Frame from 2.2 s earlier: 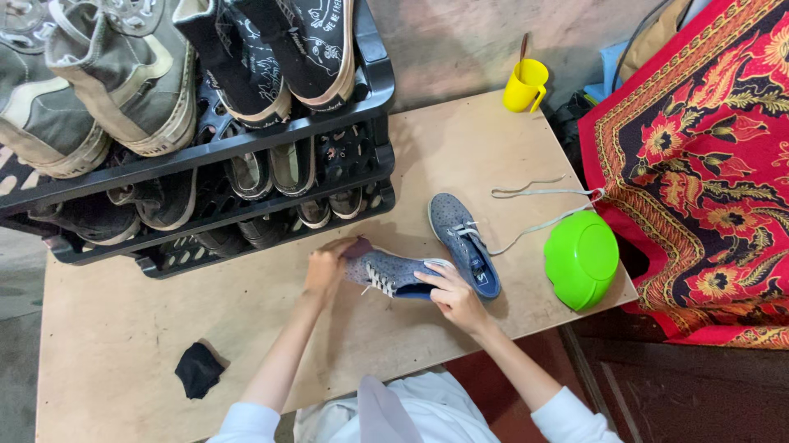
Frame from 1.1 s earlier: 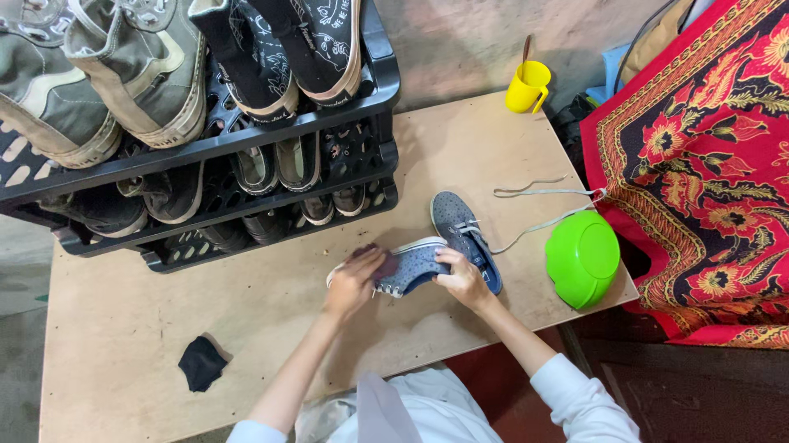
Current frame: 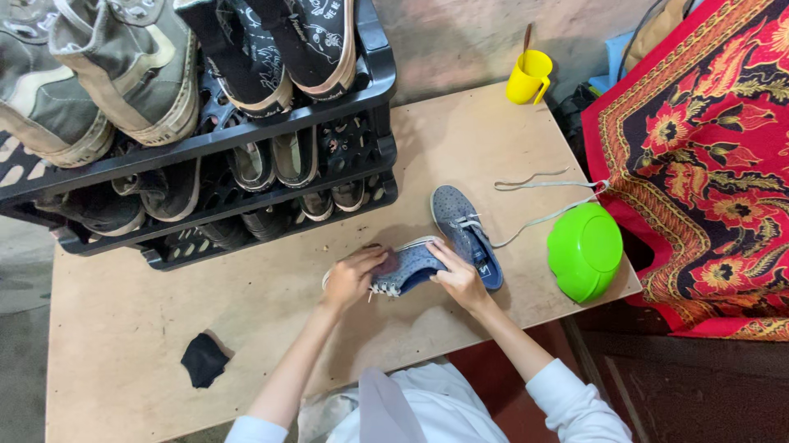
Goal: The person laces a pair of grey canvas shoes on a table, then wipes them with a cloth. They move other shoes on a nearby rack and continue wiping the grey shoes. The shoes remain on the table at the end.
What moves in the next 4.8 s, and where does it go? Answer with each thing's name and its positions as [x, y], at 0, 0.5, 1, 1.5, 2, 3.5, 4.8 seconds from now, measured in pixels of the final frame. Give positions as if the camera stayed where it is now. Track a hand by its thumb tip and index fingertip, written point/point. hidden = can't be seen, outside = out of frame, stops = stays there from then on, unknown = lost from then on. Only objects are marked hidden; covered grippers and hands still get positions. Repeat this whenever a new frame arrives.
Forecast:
grey dotted canvas shoe: [394, 269] [397, 270] [395, 271] [391, 270] [394, 273] [386, 259] [386, 254]
maroon cloth: [381, 261] [365, 260] [360, 264] [367, 261] [353, 256] [389, 281] [391, 273]
left hand: [368, 272]/[389, 251] [355, 268]/[371, 251] [349, 276]/[368, 258] [359, 276]/[372, 259] [361, 277]/[361, 254] [384, 304]/[395, 280] [394, 301]/[409, 282]
right hand: [433, 278]/[443, 276] [439, 280]/[454, 282] [435, 282]/[448, 284] [433, 282]/[446, 286] [429, 294]/[434, 285] [417, 292]/[430, 287] [431, 271]/[426, 276]

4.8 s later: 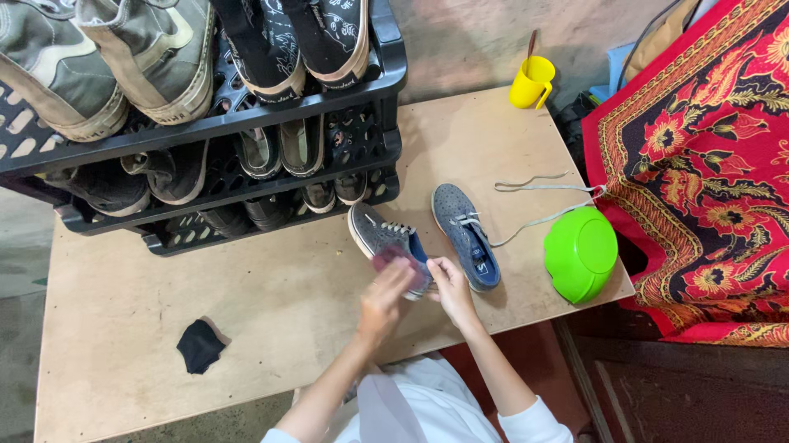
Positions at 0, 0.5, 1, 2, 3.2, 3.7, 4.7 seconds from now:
grey dotted canvas shoe: [388, 246] [386, 247] [389, 251] [388, 258] [376, 266] stops
maroon cloth: [393, 263] [403, 278] [371, 249] [346, 223] [403, 253] [417, 248] [411, 254]
left hand: [395, 291]/[410, 272] [400, 308]/[420, 292] [370, 277]/[385, 253] [347, 256]/[354, 229] [381, 274]/[405, 256] [406, 267]/[427, 253] [412, 276]/[429, 267]
right hand: [432, 264]/[426, 269] [428, 264]/[426, 271] [431, 270]/[426, 276] [421, 280]/[432, 280] stops

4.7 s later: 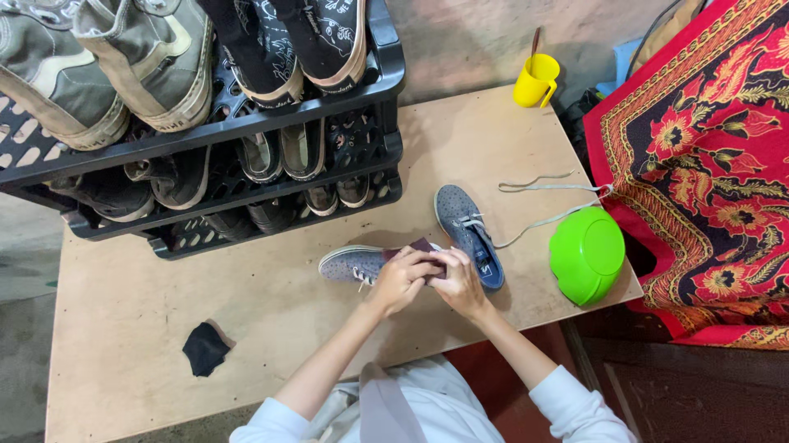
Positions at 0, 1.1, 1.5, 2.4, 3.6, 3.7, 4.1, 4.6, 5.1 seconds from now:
grey dotted canvas shoe: [377, 266] [377, 268] [389, 270] [399, 265] [399, 250] [401, 250] [401, 245] [410, 252] [410, 253]
maroon cloth: [417, 257] [392, 259] [335, 255] [357, 241] [388, 248] [392, 251] [423, 271] [400, 254] [413, 260]
left hand: [418, 280]/[435, 270] [402, 277]/[415, 264] [347, 273]/[357, 252] [365, 264]/[374, 245] [395, 277]/[408, 259] [398, 278]/[413, 258] [416, 303]/[433, 289] [401, 288]/[416, 264] [413, 290]/[428, 273]
right hand: [432, 283]/[434, 280] [427, 293]/[430, 294] [434, 292]/[437, 293] [431, 291]/[446, 284] [442, 261]/[434, 266] [442, 260]/[434, 265] [446, 258]/[436, 267] [453, 264]/[442, 263] [454, 264]/[448, 272]

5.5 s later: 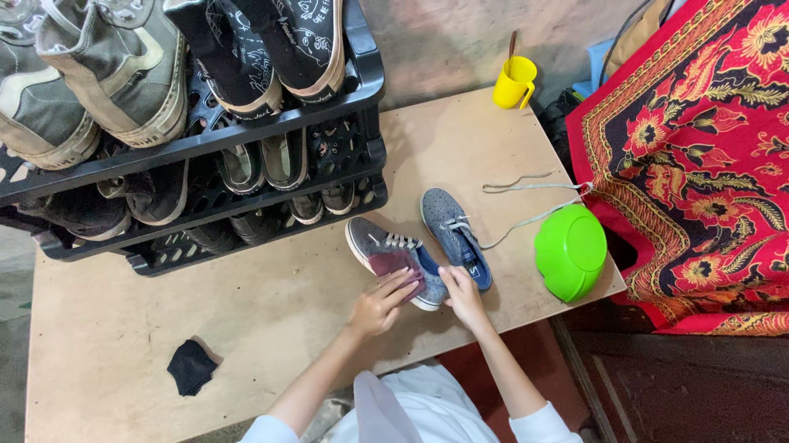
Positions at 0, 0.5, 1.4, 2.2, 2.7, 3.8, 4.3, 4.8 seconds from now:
grey dotted canvas shoe: [397, 261] [395, 263] [383, 272] [372, 273] [376, 271] [357, 269] stops
maroon cloth: [396, 272] [369, 249] [335, 240] [384, 260] [363, 257] [313, 331] stops
grey-green high-top sneaker: [34, 91] [34, 91] [34, 91] [34, 91] [34, 91] [34, 91] [27, 60] outside
grey-green high-top sneaker: [118, 68] [118, 68] [118, 68] [118, 68] [118, 68] [118, 68] [102, 38] [27, 46]
left hand: [390, 301]/[409, 280] [370, 281]/[387, 261] [326, 249]/[331, 230] [381, 267]/[391, 254] [358, 266]/[369, 251] [170, 221]/[134, 199] [119, 128]/[19, 105] [30, 141]/outside
right hand: [441, 271]/[437, 275] [438, 275]/[437, 281] [418, 306]/[428, 299] [418, 288]/[420, 287] [417, 288]/[421, 285] [270, 209]/[278, 187] [121, 127]/[137, 50] [67, 136]/[60, 68]

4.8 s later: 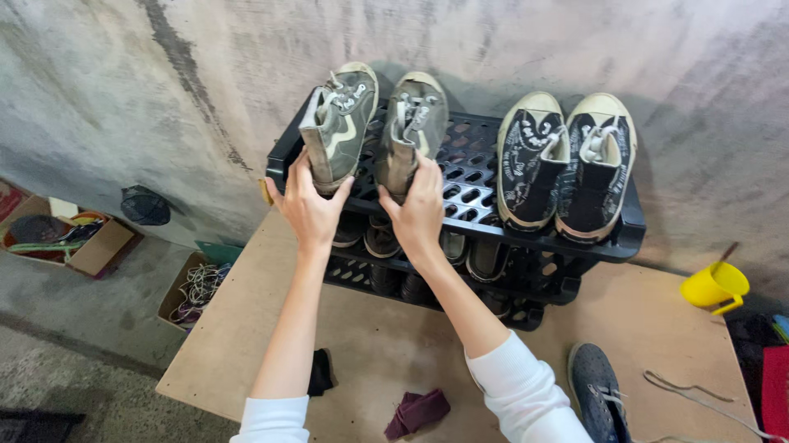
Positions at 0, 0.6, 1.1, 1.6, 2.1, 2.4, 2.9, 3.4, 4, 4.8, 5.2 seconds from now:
black patterned high-top sneaker: [533, 160] [533, 160] [533, 160] [525, 157] [463, 150] stops
black patterned high-top sneaker: [597, 166] [597, 166] [597, 166] [588, 166] [521, 156] stops
pair of black leather shoes: [401, 284] [401, 284] [401, 284] [401, 284] [401, 284] [401, 284] [401, 284] [401, 284] [409, 286] [425, 292] [430, 289]
left hand: [356, 179]/[313, 150] [355, 181]/[316, 149] [522, 235]/[490, 176] [525, 218]/[494, 178] [472, 208]/[434, 176] [472, 206]/[436, 176] [456, 244]/[443, 210] [437, 338]/[422, 310] [419, 295]/[406, 260] [433, 289]/[419, 278] [432, 283]/[409, 258]
right hand: [382, 188]/[417, 151] [372, 188]/[407, 150] [554, 227]/[638, 203] [541, 218]/[587, 195] [488, 211]/[526, 185] [486, 210]/[524, 185] [552, 243]/[560, 218] [545, 359]/[541, 352] [460, 310]/[476, 281] [480, 316]/[496, 288] [432, 315]/[441, 301]

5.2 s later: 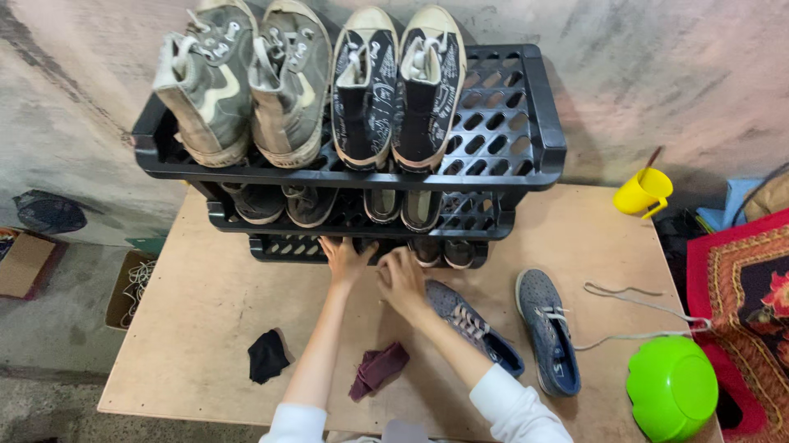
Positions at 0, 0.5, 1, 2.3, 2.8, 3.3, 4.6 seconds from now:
black canvas sneaker with white toe cap: [258, 204] [251, 196] [239, 238] [275, 313] [279, 316] [277, 315] [281, 261]
black canvas sneaker with white toe cap: [311, 206] [302, 199] [307, 231] [321, 294] [324, 296] [317, 299] [317, 259]
pair of black leather shoes: [370, 250] [366, 251] [366, 251] [359, 245] [360, 243] [363, 245] [405, 308]
left hand: [375, 242]/[347, 221] [275, 191]/[239, 175] [232, 253]/[229, 259] [364, 346]/[334, 313] [367, 355]/[326, 333] [317, 359]/[308, 355] [298, 278]/[293, 275]
right hand: [378, 276]/[384, 260] [291, 205]/[318, 178] [314, 249]/[316, 235] [350, 261]/[348, 231] [347, 255]/[348, 223] [347, 246]/[356, 227] [442, 372]/[443, 350]

